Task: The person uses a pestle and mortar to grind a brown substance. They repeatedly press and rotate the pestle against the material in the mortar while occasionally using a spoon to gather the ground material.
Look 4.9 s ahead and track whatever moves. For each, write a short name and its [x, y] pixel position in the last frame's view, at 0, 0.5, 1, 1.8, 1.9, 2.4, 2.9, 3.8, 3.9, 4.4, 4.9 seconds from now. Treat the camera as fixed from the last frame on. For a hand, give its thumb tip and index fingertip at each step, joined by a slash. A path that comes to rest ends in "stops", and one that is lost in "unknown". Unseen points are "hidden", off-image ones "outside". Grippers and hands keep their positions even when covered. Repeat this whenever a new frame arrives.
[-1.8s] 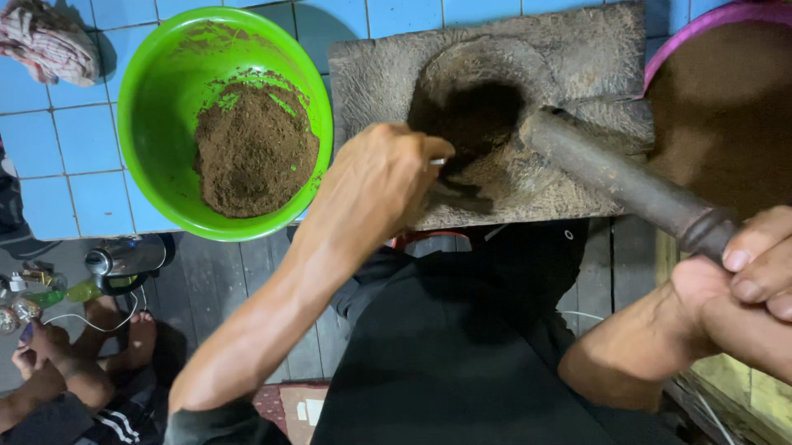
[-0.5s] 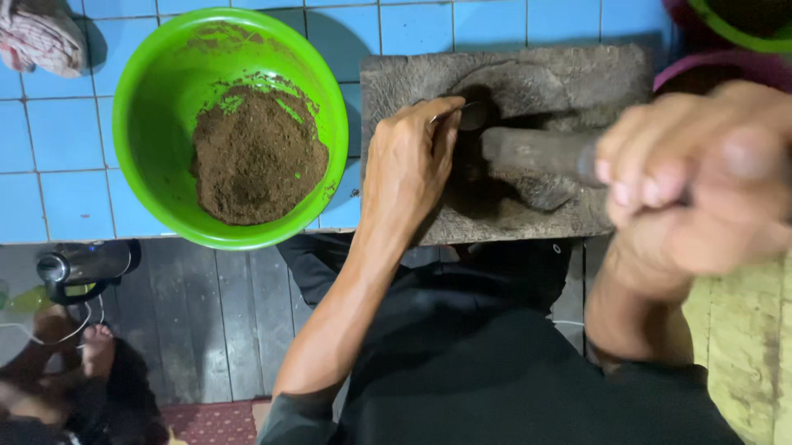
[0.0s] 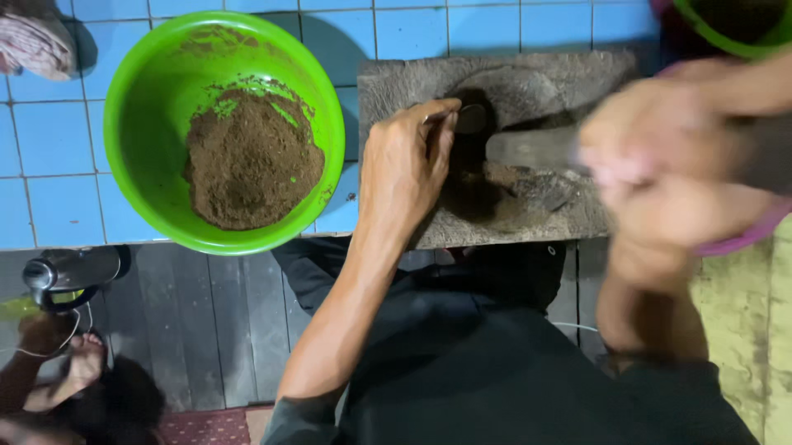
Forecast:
dark metal pestle: [569, 150] [543, 143] [547, 152] [580, 182] [586, 187] [645, 241] [643, 238] [638, 237] [640, 239] [660, 234] [657, 231]
small metal spoon: [448, 117] [443, 106] [446, 106] [448, 111] [459, 119] [511, 136] [522, 144] [497, 119] [506, 148] [517, 140] [522, 132]
left hand: [449, 113]/[459, 100] [447, 108]/[454, 98] [449, 109]/[455, 98] [466, 105]/[473, 89] [475, 106]/[483, 90] [491, 128]/[497, 146] [496, 141]/[494, 161] [506, 139]/[484, 159] [511, 153]/[486, 183] [496, 152]/[494, 159] [491, 123]/[493, 140]
right hand: [650, 133]/[645, 122] [631, 89]/[635, 111] [599, 113]/[687, 112] [665, 185]/[684, 194] [675, 193]/[696, 204] [704, 277]/[748, 332] outside/[750, 332] [772, 313]/[768, 331] [791, 341]/[751, 330] outside/[758, 345] [764, 308]/[747, 345]

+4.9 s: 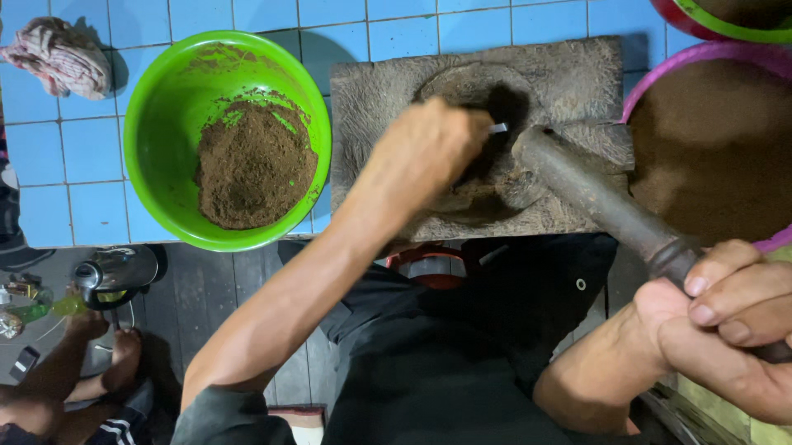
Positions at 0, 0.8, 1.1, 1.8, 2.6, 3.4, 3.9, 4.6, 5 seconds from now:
dark metal pestle: [635, 226] [631, 221] [630, 222] [625, 221] [628, 221] [648, 240] stops
small metal spoon: [493, 129] [493, 142] [476, 164] [440, 125] [451, 125] [462, 131] [446, 159] [453, 138] [466, 173]
left hand: [461, 121]/[466, 138] [481, 169]/[471, 169] [454, 171]/[451, 190] [422, 147]/[419, 164] [460, 131]/[470, 120] [462, 126]/[478, 115] [448, 164]/[467, 151] [438, 122]/[435, 144] [445, 177]/[458, 182]
right hand: [747, 306]/[737, 351] [769, 341]/[733, 341] outside/[730, 338] [786, 352]/[721, 334] [788, 377]/[733, 328] [763, 344]/[761, 359] outside/[760, 350] outside/[755, 360] outside/[757, 357]

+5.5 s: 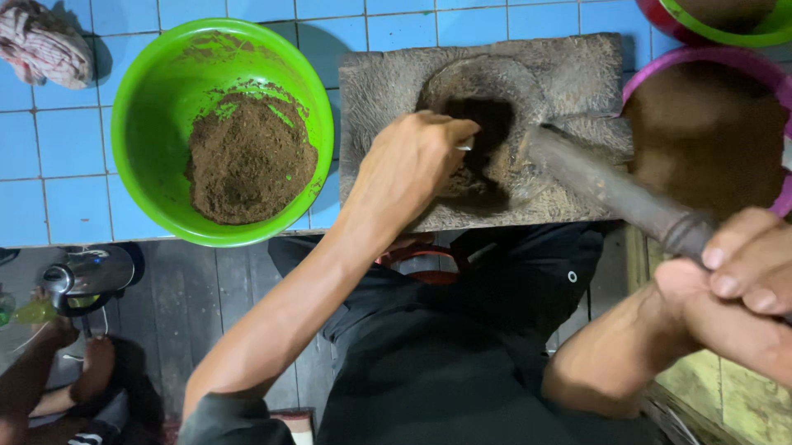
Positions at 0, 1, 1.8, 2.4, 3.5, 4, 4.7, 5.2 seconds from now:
dark metal pestle: [646, 209] [513, 121] [508, 111] [538, 125] [528, 123] [527, 149] [544, 142] [547, 136]
small metal spoon: [463, 146] [429, 100] [429, 100] [427, 91] [425, 99] stops
left hand: [448, 137]/[464, 137] [431, 110]/[442, 95] [426, 105]/[436, 91] [427, 102]/[436, 89] stops
right hand: outside/[756, 294] [554, 53]/[561, 96] [537, 25]/[553, 71] [637, 82]/[606, 122] [581, 65]/[581, 97] [598, 128]/[609, 145] [678, 120]/[616, 156] [607, 101]/[602, 154]

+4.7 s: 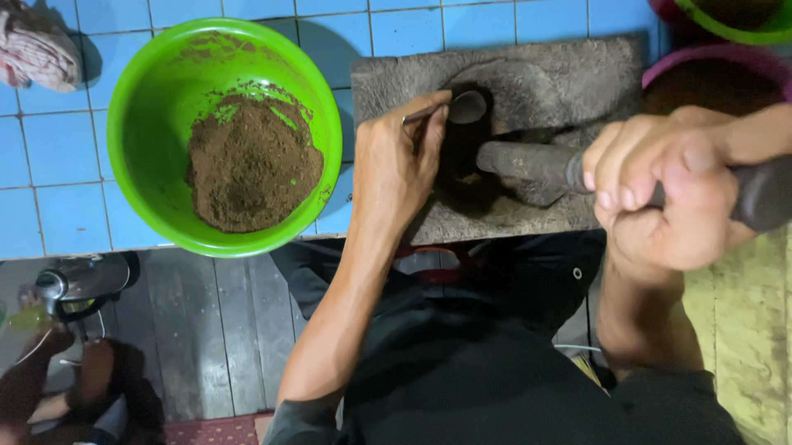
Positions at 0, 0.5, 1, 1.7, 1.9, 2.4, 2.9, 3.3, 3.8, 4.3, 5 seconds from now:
dark metal pestle: [574, 169] [574, 160] [588, 157] [593, 141] [588, 136] [566, 139] [587, 151] [587, 167] [582, 157] [606, 170] [584, 171]
right hand: [724, 157]/[649, 184] [638, 127]/[632, 180] [695, 105]/[673, 140] [718, 65]/[690, 114] [726, 53]/[674, 109] [650, 79]/[652, 101] [705, 114]/[677, 150] [774, 127]/[728, 139] [702, 110]/[703, 124] [637, 189]/[711, 170] [687, 132]/[649, 154]

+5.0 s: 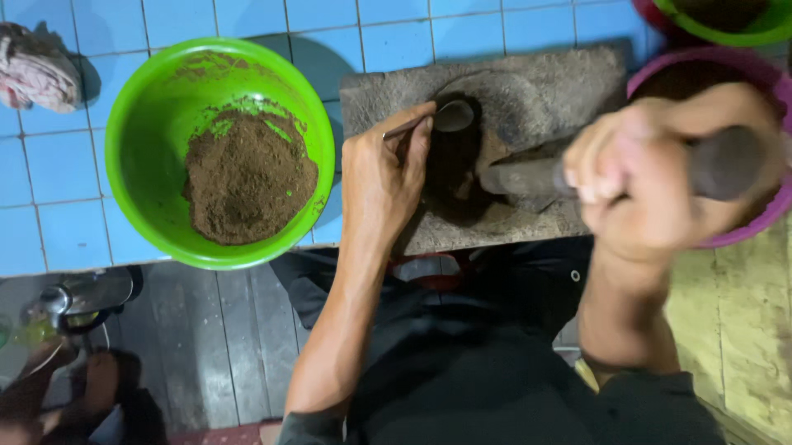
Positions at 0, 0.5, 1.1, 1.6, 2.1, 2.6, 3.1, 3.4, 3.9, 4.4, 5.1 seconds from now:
dark metal pestle: [564, 177] [627, 197] [633, 192] [633, 196] [635, 195] [636, 197] [633, 200] [630, 196] stops
small metal spoon: [427, 120] [461, 135] [435, 138] [434, 134] [467, 149] [453, 151] [475, 170] [473, 161] [455, 155] [439, 169] [429, 170]
left hand: [427, 122]/[436, 110] [462, 127]/[473, 125] [443, 142]/[456, 137] [440, 144]/[449, 125] [462, 161]/[469, 140] [456, 162]/[466, 142] [471, 173]/[491, 146] [468, 174]/[479, 145] [456, 162]/[462, 135] [436, 176]/[444, 151] [429, 178]/[434, 156]
right hand: [661, 137]/[626, 159] [717, 217]/[765, 233] outside/[766, 249] outside/[762, 253] outside/[765, 254] outside/[764, 254] outside/[756, 258] outside/[771, 246] outside/[773, 238] outside/[767, 242] outside/[761, 242]

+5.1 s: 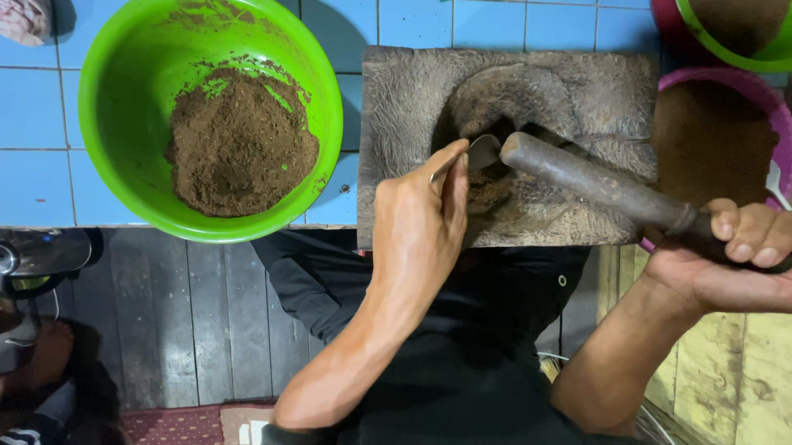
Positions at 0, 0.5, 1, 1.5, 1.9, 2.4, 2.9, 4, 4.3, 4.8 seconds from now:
dark metal pestle: [645, 205] [647, 207] [648, 209] [649, 208] [648, 208] [648, 209] [646, 212] [662, 187] [597, 166] [615, 156]
small metal spoon: [462, 158] [471, 147] [489, 143] [473, 157] [475, 161] [520, 145] [508, 159] [462, 123] [469, 117] [469, 120]
left hand: [461, 167]/[468, 144] [471, 152]/[478, 127] [480, 158]/[495, 126] [471, 166]/[479, 135] [471, 174]/[482, 146] [483, 138]/[487, 151] [481, 155]/[484, 166] [473, 129]/[482, 113] [469, 122]/[476, 109] [472, 113]/[480, 99]
right hand: outside/[767, 267] outside/[768, 270] outside/[767, 268] outside/[769, 268] outside/[765, 270] outside/[765, 272] outside/[764, 271] outside/[789, 240] [695, 126]/[667, 162] [746, 98]/[694, 138]

